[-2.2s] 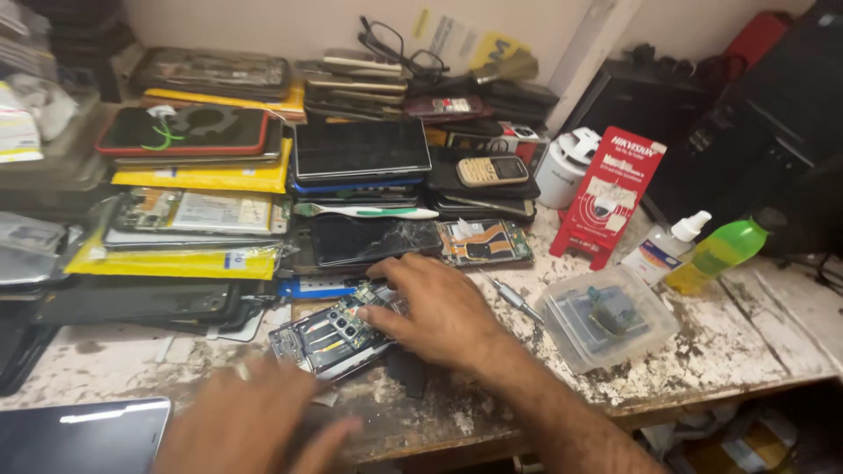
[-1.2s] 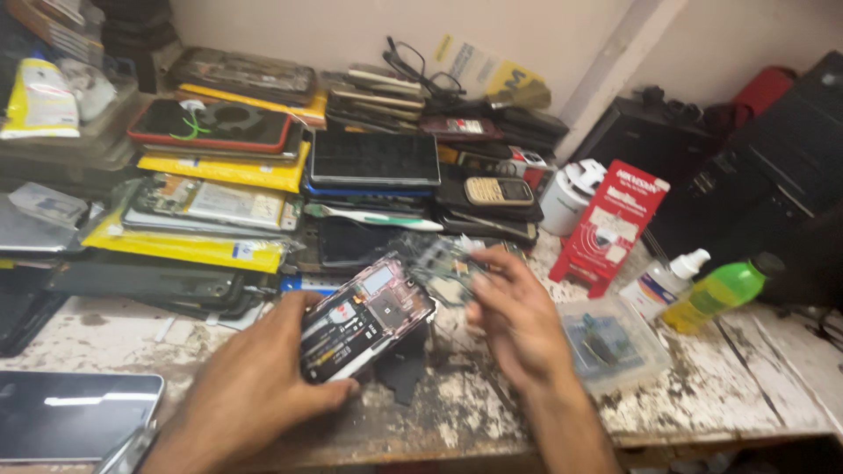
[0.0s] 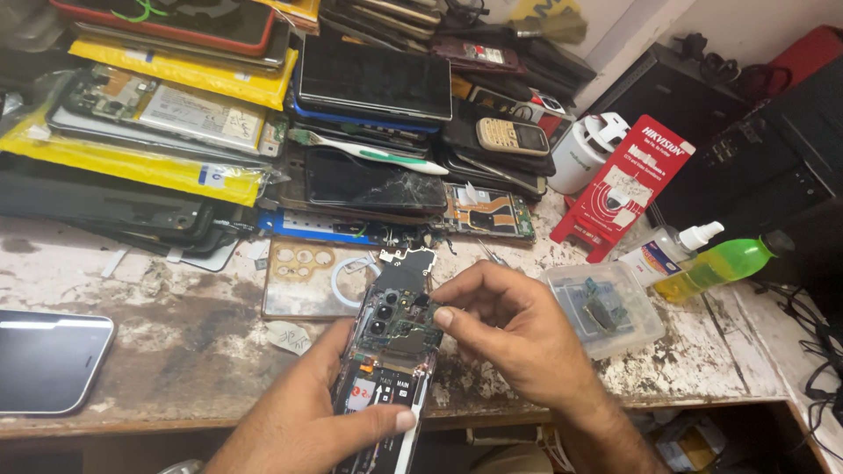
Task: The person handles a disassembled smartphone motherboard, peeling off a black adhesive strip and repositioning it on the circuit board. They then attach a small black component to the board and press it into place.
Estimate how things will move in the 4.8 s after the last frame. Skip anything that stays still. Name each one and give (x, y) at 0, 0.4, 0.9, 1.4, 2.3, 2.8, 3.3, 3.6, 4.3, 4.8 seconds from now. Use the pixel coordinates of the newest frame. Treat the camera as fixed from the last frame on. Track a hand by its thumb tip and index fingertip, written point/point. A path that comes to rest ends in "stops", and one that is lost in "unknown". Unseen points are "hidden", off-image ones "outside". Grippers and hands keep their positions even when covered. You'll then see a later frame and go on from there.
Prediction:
green motherboard with camera lenses: (402, 324) (401, 323) (403, 332) (399, 342) (393, 340) (389, 343) (392, 346) (390, 346) (389, 357) (395, 365)
left hand: (403, 415)/(397, 321) (396, 428)/(393, 337) (398, 429)/(395, 336) (395, 427)/(388, 335) (393, 424)/(393, 328) (391, 424)/(393, 332) (392, 428)/(394, 332) (379, 393)/(386, 325) (362, 369)/(377, 341) (364, 380)/(384, 343)
right hand: (444, 320)/(439, 306) (443, 315)/(441, 302) (444, 330)/(443, 316) (443, 339)/(443, 325) (438, 337)/(431, 318) (433, 341)/(424, 321) (437, 340)/(423, 320) (433, 357)/(418, 323) (427, 369)/(420, 340) (422, 372)/(417, 339)

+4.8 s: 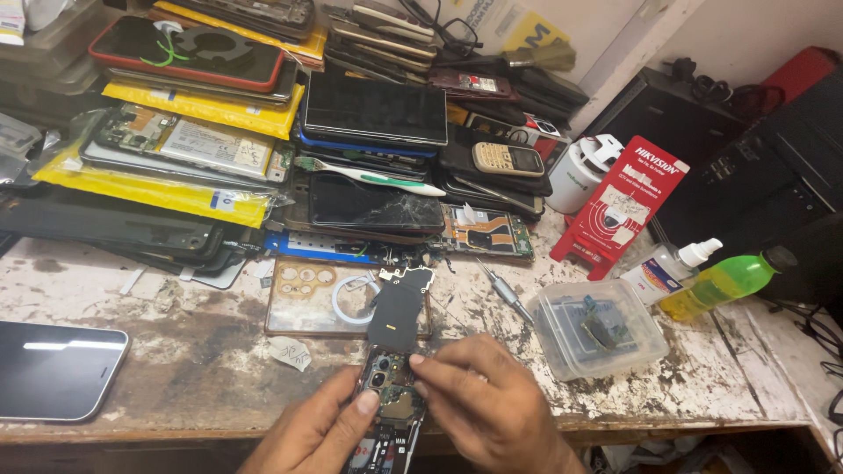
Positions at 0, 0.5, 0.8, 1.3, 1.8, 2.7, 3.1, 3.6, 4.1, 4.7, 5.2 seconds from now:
opened smartphone chassis with battery: (390, 425) (386, 463) (383, 469) (384, 469) outside outside outside outside outside outside outside
green motherboard with camera lenses: (396, 384) (395, 420) (399, 422) (394, 423) (394, 434) (395, 442) (398, 445) (397, 449) (402, 460) (397, 449) (395, 445)
left hand: (367, 400)/(388, 364) (355, 420)/(381, 399) (349, 415)/(387, 413) (350, 419)/(387, 411) (345, 421)/(353, 414) (376, 408)/(383, 434) (380, 420)/(385, 439) (377, 418)/(365, 451) (377, 433)/(364, 456) (373, 440)/(376, 441) (388, 429)/(385, 420)
right hand: (422, 391)/(417, 358) (433, 422)/(427, 399) (443, 412)/(430, 394) (449, 419)/(421, 395) (442, 427)/(416, 402) (426, 420)/(426, 392) (416, 418)/(417, 399) (407, 428)/(412, 404) (401, 442)/(406, 416) (408, 438)/(412, 412) (414, 443)/(417, 423)

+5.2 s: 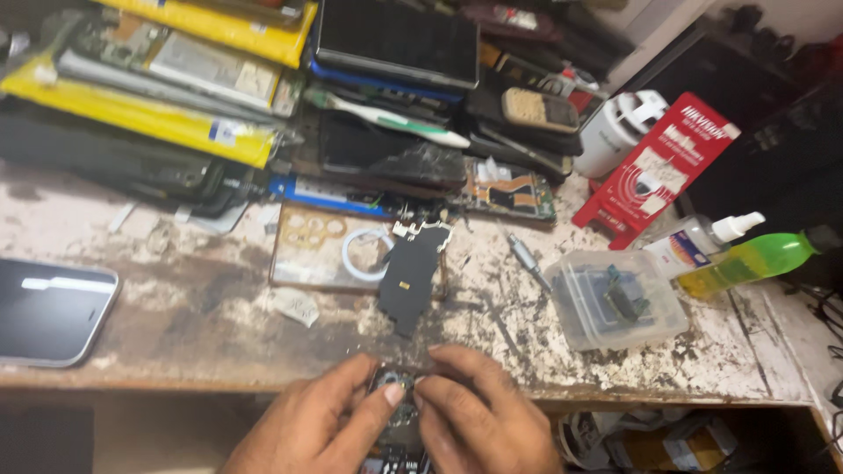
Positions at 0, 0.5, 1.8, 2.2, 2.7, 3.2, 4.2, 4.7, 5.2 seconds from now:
opened smartphone chassis with battery: (402, 445) (404, 438) (410, 446) (396, 441) (390, 449) (389, 451) (375, 452) stops
green motherboard with camera lenses: (403, 404) (408, 397) (417, 405) (406, 398) (396, 401) (396, 398) (383, 400) (380, 405) (378, 406)
left hand: (396, 388)/(391, 378) (392, 379)/(392, 382) (396, 390)/(391, 381) (380, 377)/(389, 379) (375, 415)/(375, 380) (374, 427)/(381, 379) (366, 417)/(364, 379) (372, 431)/(371, 383) (374, 431)/(367, 385)
right hand: (423, 403)/(427, 385) (425, 384)/(438, 366) (431, 385)/(427, 365) (473, 360)/(438, 349) (452, 414)/(457, 369) (431, 452)/(424, 433) outside (398, 446)/(427, 425) (413, 456)/(420, 440)

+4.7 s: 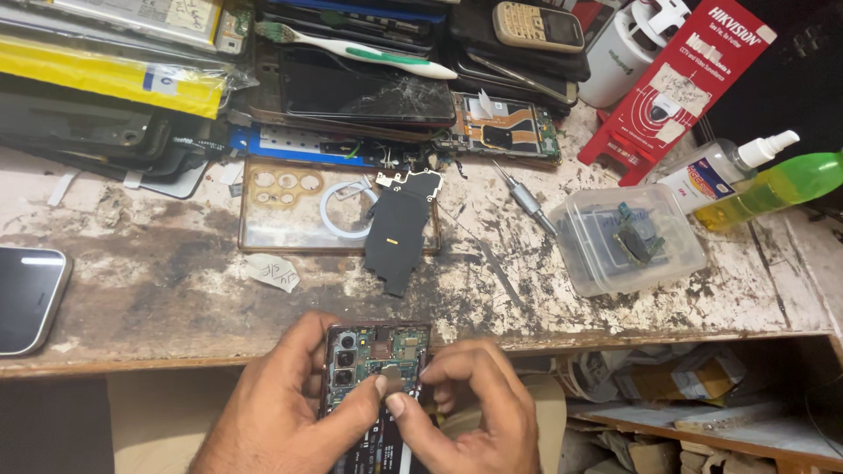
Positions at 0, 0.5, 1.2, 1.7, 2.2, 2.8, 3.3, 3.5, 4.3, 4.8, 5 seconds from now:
opened smartphone chassis with battery: (375, 412) (377, 413) (379, 418) (395, 415) (397, 412) (394, 403) (398, 393) (399, 394) (406, 386) (401, 385) (395, 385)
green motherboard with camera lenses: (379, 362) (378, 363) (382, 371) (396, 371) (400, 368) (395, 354) (399, 345) (400, 346) (411, 340) (408, 340) (403, 341)
left hand: (373, 388)/(370, 340) (376, 388)/(366, 342) (381, 395)/(367, 352) (388, 403)/(368, 357) (394, 391)/(373, 347) (391, 378)/(374, 330) (393, 364)/(376, 331) (392, 364)/(376, 331) (393, 396)/(391, 338) (394, 385)/(407, 333) (389, 381)/(399, 332)
right hand: (400, 400)/(429, 379) (416, 410)/(422, 394) (438, 377)/(450, 337) (434, 372)/(438, 327) (433, 369)/(443, 323) (435, 377)/(440, 334) (438, 372)/(445, 322) (429, 375)/(441, 326) (435, 370)/(448, 331) (435, 371)/(448, 328) (428, 373)/(442, 327)

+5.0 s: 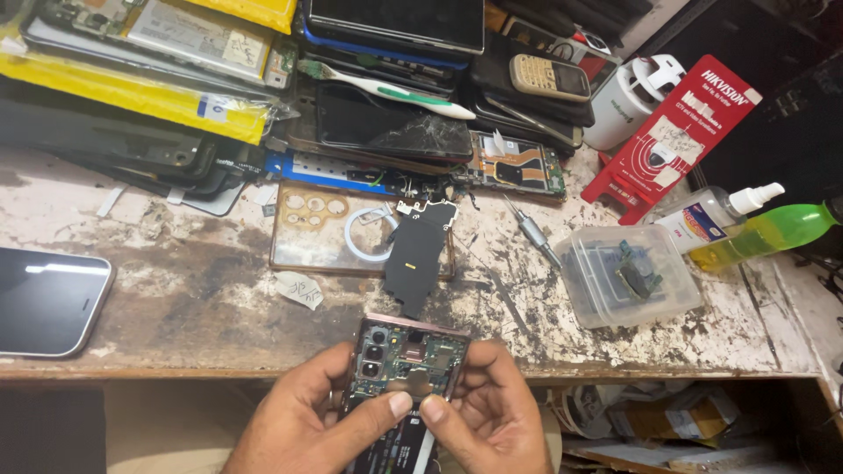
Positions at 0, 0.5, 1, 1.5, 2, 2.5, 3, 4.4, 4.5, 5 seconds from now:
green motherboard with camera lenses: (410, 365) (406, 360) (409, 354) (405, 357) (407, 345) (418, 355) (413, 365) (402, 372) (403, 372) (403, 383)
left hand: (395, 404)/(406, 355) (395, 413)/(403, 357) (396, 402)/(403, 355) (391, 414)/(385, 362) (390, 414)/(395, 350) (396, 424)/(399, 359) (388, 412)/(387, 375) (381, 413)/(381, 376) (388, 411)/(385, 374) (393, 420)/(405, 381)
right hand: (432, 397)/(448, 352) (431, 390)/(444, 351) (435, 390)/(445, 351) (431, 390)/(443, 350) (415, 402)/(428, 375) (419, 403)/(432, 394) (420, 394)/(481, 336) (421, 403)/(490, 347) (423, 402)/(492, 345) (424, 409)/(496, 353)

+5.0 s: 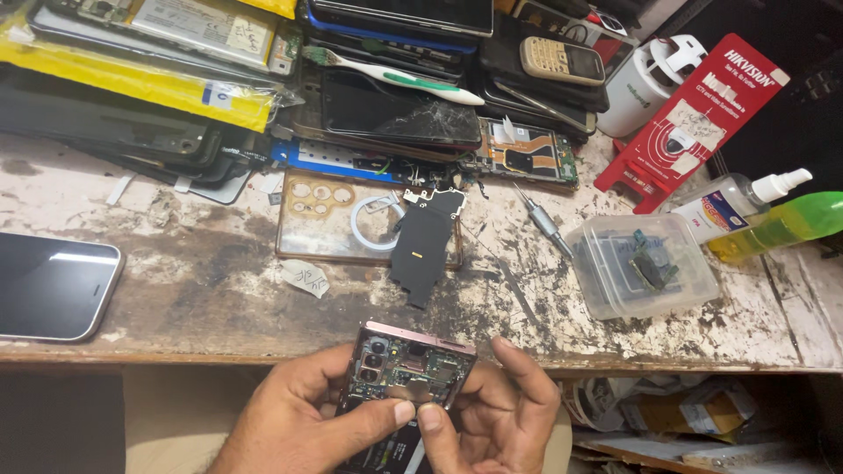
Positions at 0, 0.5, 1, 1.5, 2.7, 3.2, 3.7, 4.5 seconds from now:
opened smartphone chassis with battery: (402, 411) (420, 398) (417, 401) (417, 401) (411, 405) (404, 402) (404, 399) (407, 410)
green motherboard with camera lenses: (411, 371) (427, 354) (425, 357) (424, 359) (418, 361) (412, 357) (411, 353) (415, 364)
left hand: (400, 408)/(413, 369) (404, 425)/(422, 371) (379, 400)/(404, 376) (392, 413)/(413, 364) (383, 403)/(402, 362) (379, 399)/(404, 357) (385, 389)/(395, 363) (382, 400)/(398, 365)
right hand: (431, 397)/(504, 343) (451, 378)/(512, 309) (448, 379)/(501, 310) (448, 382)/(501, 312) (443, 394)/(497, 320) (434, 385)/(481, 307) (446, 374)/(456, 310) (434, 382)/(449, 320)

